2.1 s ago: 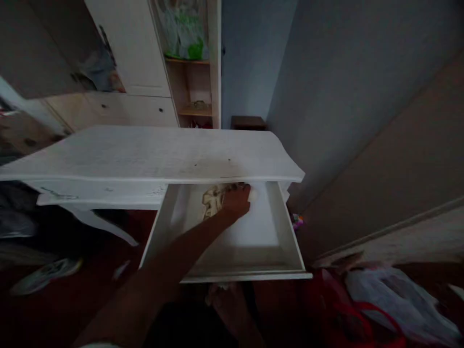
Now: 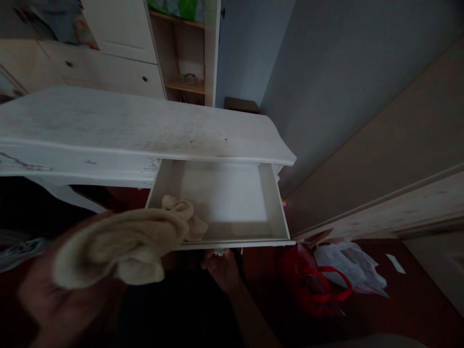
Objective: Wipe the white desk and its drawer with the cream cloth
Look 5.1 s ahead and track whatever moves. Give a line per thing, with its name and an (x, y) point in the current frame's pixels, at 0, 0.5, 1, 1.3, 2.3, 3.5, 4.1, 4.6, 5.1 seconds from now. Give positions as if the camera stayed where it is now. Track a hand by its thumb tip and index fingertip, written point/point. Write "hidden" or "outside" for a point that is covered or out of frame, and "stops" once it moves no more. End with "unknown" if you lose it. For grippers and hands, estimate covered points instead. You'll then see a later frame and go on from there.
cream cloth: hidden (170, 219) (172, 224) (136, 86) (180, 124) (180, 124) (180, 124) (180, 124) (189, 127)
white desk drawer: (221, 205) (227, 205) (226, 208) (220, 210) (220, 209) (220, 175) (218, 171) stops
right hand: (226, 248)/(215, 251) (226, 247)/(214, 253) (224, 248)/(216, 251) (223, 248)/(214, 251) (227, 249)/(209, 254) (228, 171)/(214, 181) (223, 163)/(215, 179) (263, 134)/(267, 142) (268, 129)/(268, 138)

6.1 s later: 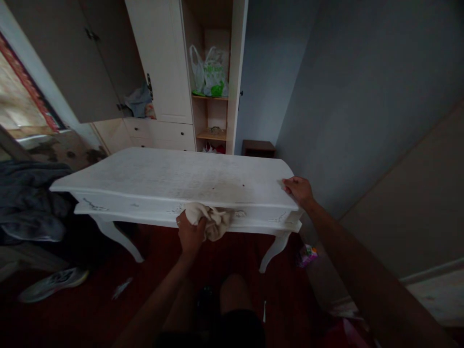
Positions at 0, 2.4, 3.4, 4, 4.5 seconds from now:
cream cloth: (210, 220) hidden (220, 220) (249, 227) (245, 231)

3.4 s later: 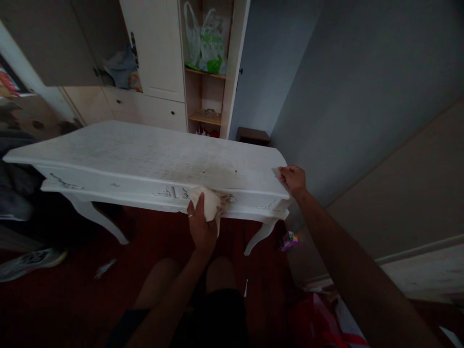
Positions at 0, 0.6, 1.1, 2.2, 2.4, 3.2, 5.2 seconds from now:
cream cloth: (210, 205) (239, 213) (235, 217) (255, 221) (251, 222) (191, 208) (227, 146)
left hand: (211, 212)/(202, 194) (241, 219)/(236, 198) (255, 221)/(256, 209) (271, 226)/(277, 219) (254, 231)/(260, 217) (194, 213)/(185, 193) (233, 133)/(222, 123)

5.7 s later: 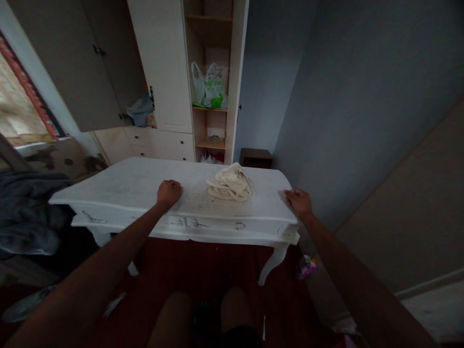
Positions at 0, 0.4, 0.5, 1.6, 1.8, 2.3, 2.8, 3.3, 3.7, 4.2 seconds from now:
left hand: (181, 187)/(181, 187) (172, 182)/(177, 184) stops
right hand: (286, 191)/(287, 198) (285, 191)/(288, 198) (284, 191)/(288, 199) (282, 189)/(288, 198) (284, 189)/(289, 198) (285, 189)/(287, 197) (286, 187)/(288, 198) (293, 184)/(290, 201) stops

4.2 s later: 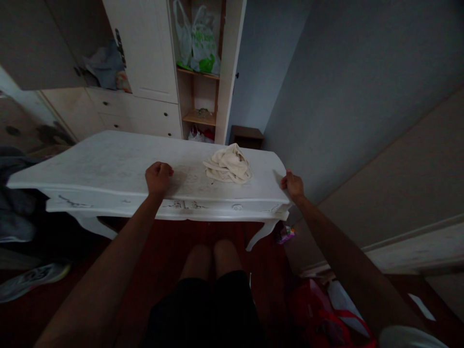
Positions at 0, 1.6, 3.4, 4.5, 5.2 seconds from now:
white desk drawer: (234, 207) (234, 207) (238, 234) hidden hidden
left hand: (166, 167)/(172, 171) (165, 183)/(171, 186) (240, 262)/(246, 270) unknown
right hand: (289, 168)/(282, 183) (288, 169)/(282, 182) (289, 170)/(282, 182) (233, 164)/(246, 147) (221, 177)/(224, 163)

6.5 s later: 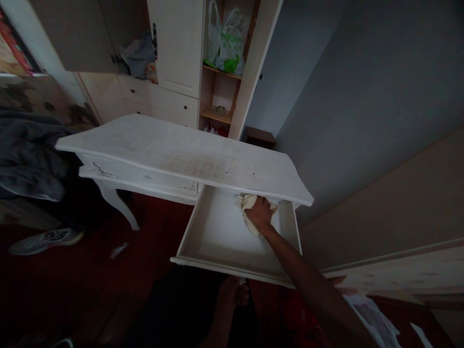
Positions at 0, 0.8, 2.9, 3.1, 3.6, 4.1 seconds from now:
cream cloth: (251, 209) (212, 199) (264, 261) (272, 265) (276, 265) (265, 219)
white desk drawer: (241, 236) (243, 235) (242, 233) (242, 233) (239, 234) (232, 234)
right hand: (249, 209)/(257, 201) (208, 202)/(212, 194) (266, 264)/(252, 263) (270, 266)/(258, 264) (273, 267)/(264, 261) (263, 221)/(272, 206)

